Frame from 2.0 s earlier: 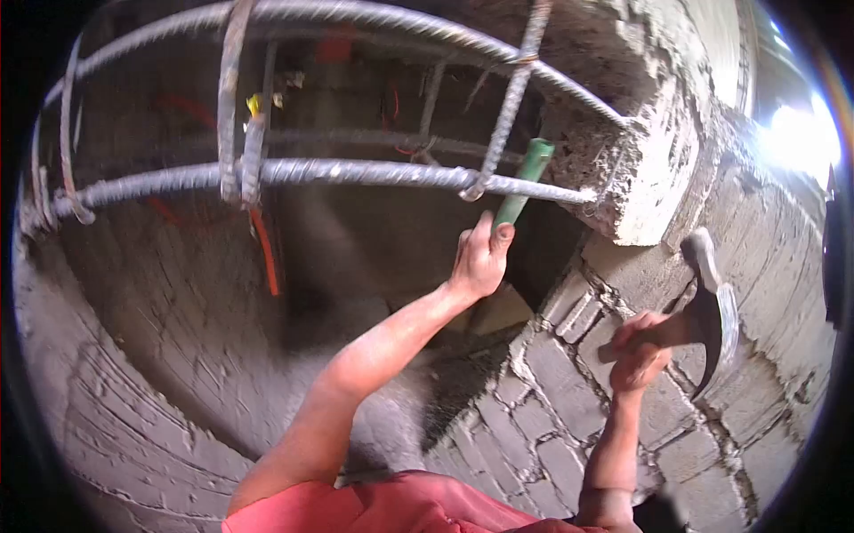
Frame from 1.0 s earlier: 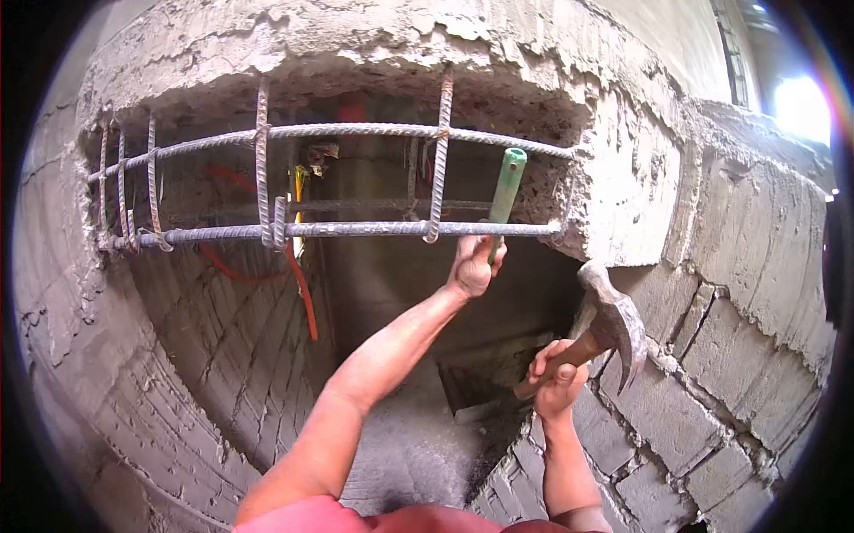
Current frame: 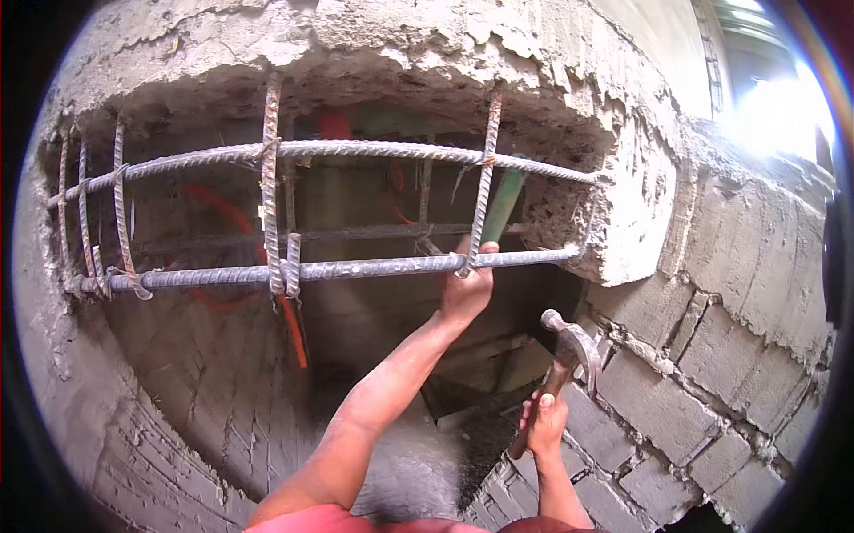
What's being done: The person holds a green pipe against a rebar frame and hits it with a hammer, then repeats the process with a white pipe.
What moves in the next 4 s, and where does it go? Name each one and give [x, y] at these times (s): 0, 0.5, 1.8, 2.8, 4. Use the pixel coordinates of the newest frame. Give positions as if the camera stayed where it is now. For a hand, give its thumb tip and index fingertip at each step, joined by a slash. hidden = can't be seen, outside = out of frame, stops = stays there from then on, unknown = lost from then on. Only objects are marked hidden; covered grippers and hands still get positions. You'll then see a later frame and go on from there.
green plastic pipe: [496, 220] [508, 209] [523, 209] [527, 208] [516, 204]
claw hammer with wooden handle: [555, 378] [558, 358] [580, 345] [630, 334] [595, 296]
left hand: [491, 243]/[486, 251] [510, 237]/[496, 230] [516, 225]/[505, 253] [509, 217]/[511, 261] [493, 205]/[505, 244]
right hand: [547, 395]/[534, 386] [553, 373]/[531, 367] [577, 363]/[545, 345] [638, 351]/[601, 311] [589, 310]/[549, 295]

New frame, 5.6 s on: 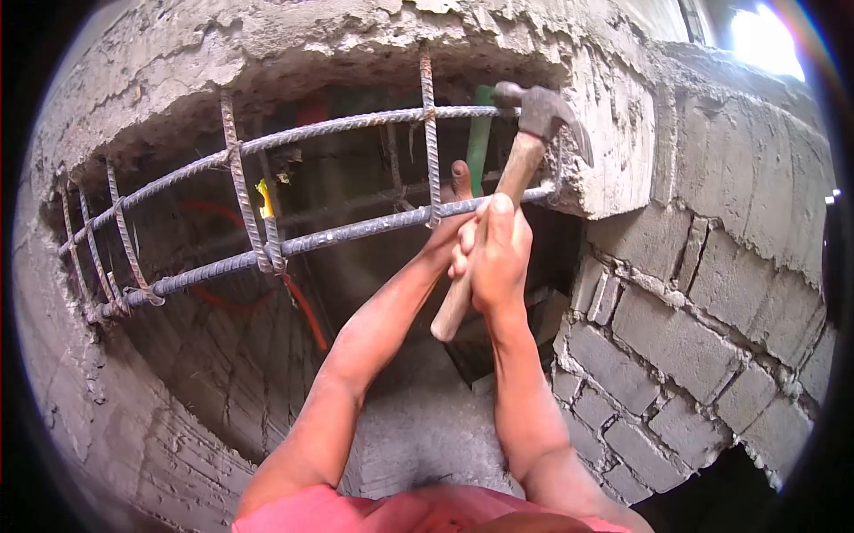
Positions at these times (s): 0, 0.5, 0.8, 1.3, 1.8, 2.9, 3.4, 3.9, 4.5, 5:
green plastic pipe: [476, 153] [469, 150] [468, 150] [469, 148] [467, 149] [473, 220] [468, 243] [509, 389] [502, 403] [474, 250]
claw hammer with wooden handle: [511, 187] [515, 182] [514, 190] [530, 186] [586, 212] [565, 319] [580, 352] [559, 361] [552, 377] [572, 390]
left hand: [475, 178]/[474, 221] [452, 161]/[471, 207] [454, 159]/[468, 201] [455, 168]/[462, 194] [453, 165]/[462, 197] [456, 216]/[489, 246] [473, 259]/[470, 274] [497, 398]/[488, 402] [491, 409]/[477, 415] [478, 266]/[479, 274]
right hand: [517, 204]/[489, 216] [516, 199]/[486, 213] [535, 210]/[506, 215] [528, 199]/[501, 216] [559, 230]/[525, 218] [559, 329]/[533, 332] [556, 351]/[550, 357] [527, 370]/[542, 347] [534, 383]/[530, 378] [569, 394]/[560, 389]

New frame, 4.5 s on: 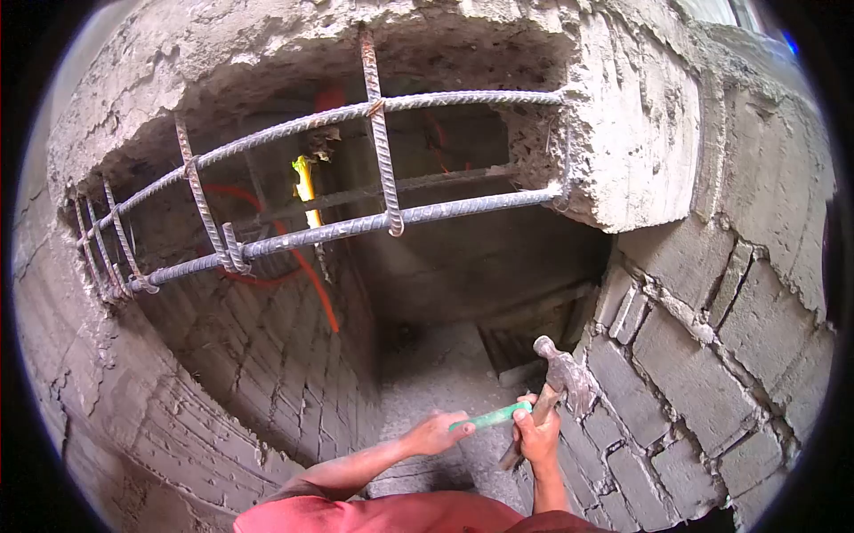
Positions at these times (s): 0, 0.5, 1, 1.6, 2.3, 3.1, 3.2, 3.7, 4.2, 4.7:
green plastic pipe: [488, 418] [467, 255] [503, 181] [484, 177] [464, 162] [452, 162] [460, 164] stops
claw hammer with wooden handle: [543, 404] [560, 424] [565, 433] [560, 398] [558, 375] [666, 389] [626, 446] [655, 262] [640, 200] [588, 155]
left hand: [473, 424]/[461, 425] [467, 275]/[474, 281] [490, 209]/[502, 209] [476, 209]/[491, 227] [449, 185]/[452, 211] [435, 170]/[460, 192] [440, 170]/[460, 192] [447, 174]/[456, 202] [447, 174]/[452, 203] [456, 170]/[455, 203]
right hand: [519, 407]/[521, 399] [552, 428]/[550, 417] [554, 440]/[562, 421] [552, 404]/[560, 385] [555, 383]/[551, 365] [647, 437]/[688, 317] [607, 458]/[626, 379] [589, 320]/[592, 224] [575, 228]/[569, 202] [578, 195]/[587, 188]

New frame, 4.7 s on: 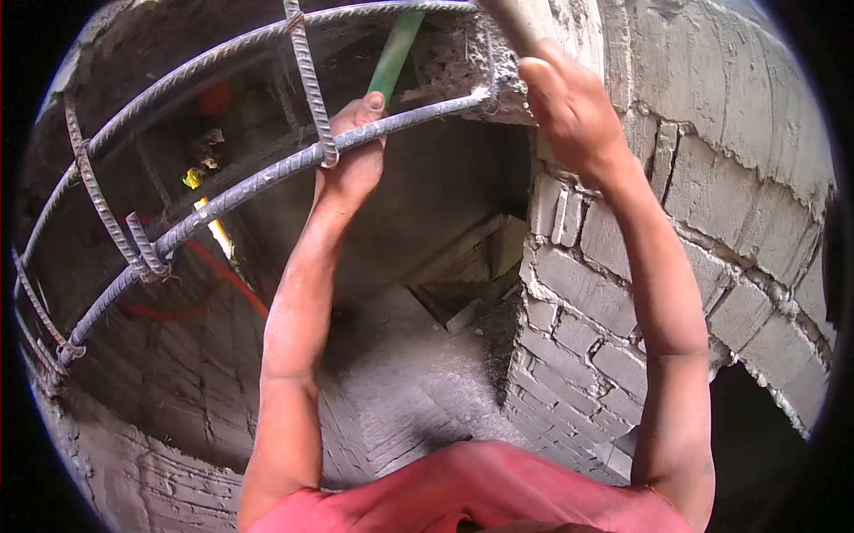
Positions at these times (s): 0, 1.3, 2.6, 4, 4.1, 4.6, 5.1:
claw hammer with wooden handle: [531, 33] [534, 54] [542, 60] [580, 30] [679, 59] [632, 33] [629, 70]
right hand: [536, 63]/[530, 70] [542, 63]/[544, 102] [550, 53]/[547, 87] [580, 43]/[563, 70] [678, 69]/[603, 52] [595, 47]/[566, 78] [596, 92]/[565, 89]

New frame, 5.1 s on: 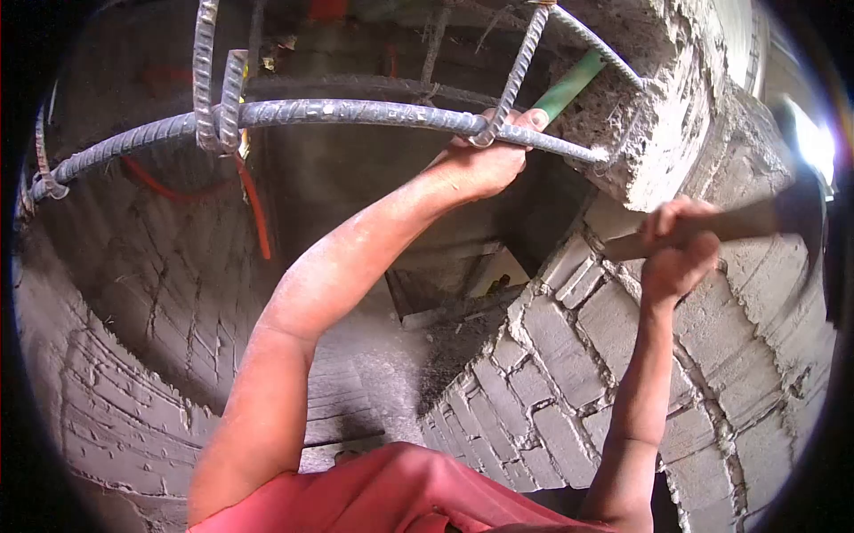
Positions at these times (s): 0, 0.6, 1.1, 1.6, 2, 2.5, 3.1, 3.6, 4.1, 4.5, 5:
green plastic pipe: [547, 107] [547, 128] [529, 125] [543, 128] [543, 126] [546, 123] [509, 170] [489, 255] [585, 172] [595, 161] [605, 159]
claw hammer with wooden handle: [734, 224] [692, 234] [681, 147] [666, 151] [666, 144] [716, 181] [686, 325] [581, 394] [641, 316] [694, 321] [661, 198]
left hand: [548, 108]/[522, 149] [537, 142]/[541, 160] [521, 109]/[523, 138] [534, 117]/[534, 135] [528, 118]/[534, 135] [531, 135]/[529, 157] [500, 191]/[501, 213] [486, 279]/[496, 298] [578, 197]/[559, 202] [593, 185]/[573, 198] [606, 184]/[585, 203]
right hand: [707, 225]/[681, 203] [671, 262]/[650, 237] [680, 161]/[662, 161] [662, 159]/[649, 165] [660, 157]/[646, 173] [707, 180]/[681, 177] [664, 342]/[647, 303] [561, 405]/[549, 381] [626, 326]/[605, 302] [679, 348]/[659, 283] [655, 231]/[627, 234]

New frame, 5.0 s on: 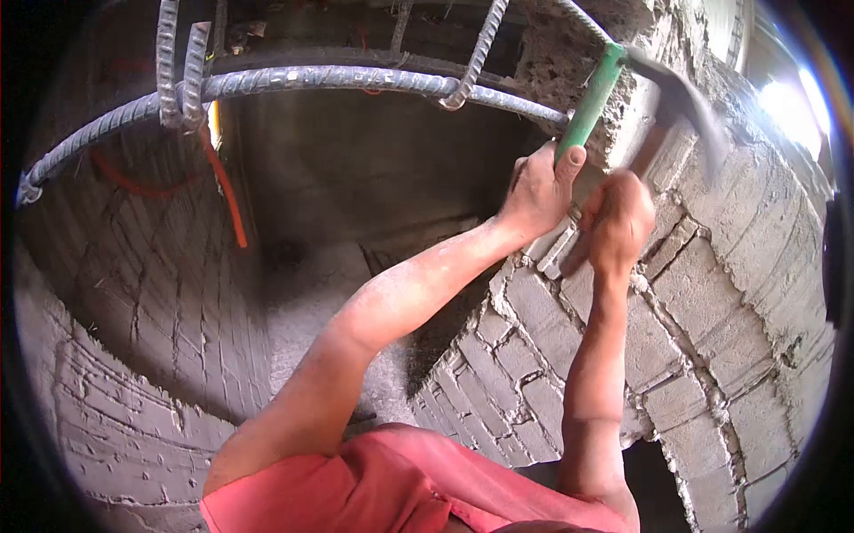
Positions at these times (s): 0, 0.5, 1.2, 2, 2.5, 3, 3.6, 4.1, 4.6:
green plastic pipe: [582, 123] [587, 125] [582, 124] [606, 15] [629, 50] [548, 383] [502, 416] [468, 437] [552, 504]
claw hammer with wooden handle: [642, 160] [633, 168] [696, 293] [718, 246] [706, 180] [610, 392] [520, 423] [503, 450] [514, 527]
left hand: [584, 147]/[563, 169] [586, 146]/[565, 171] [583, 154]/[549, 170] [613, 62]/[584, 14] [626, 80]/[607, 36] [530, 396]/[533, 375] [493, 424]/[480, 429] [488, 408]/[487, 422] [573, 474]/[569, 492]
right hand: [637, 192]/[609, 198] [622, 182]/[598, 187] [679, 299]/[655, 242] [711, 251]/[696, 223] [695, 176]/[683, 165] [596, 375]/[594, 353] [508, 416]/[500, 416] [491, 450]/[499, 447] outside/[518, 530]

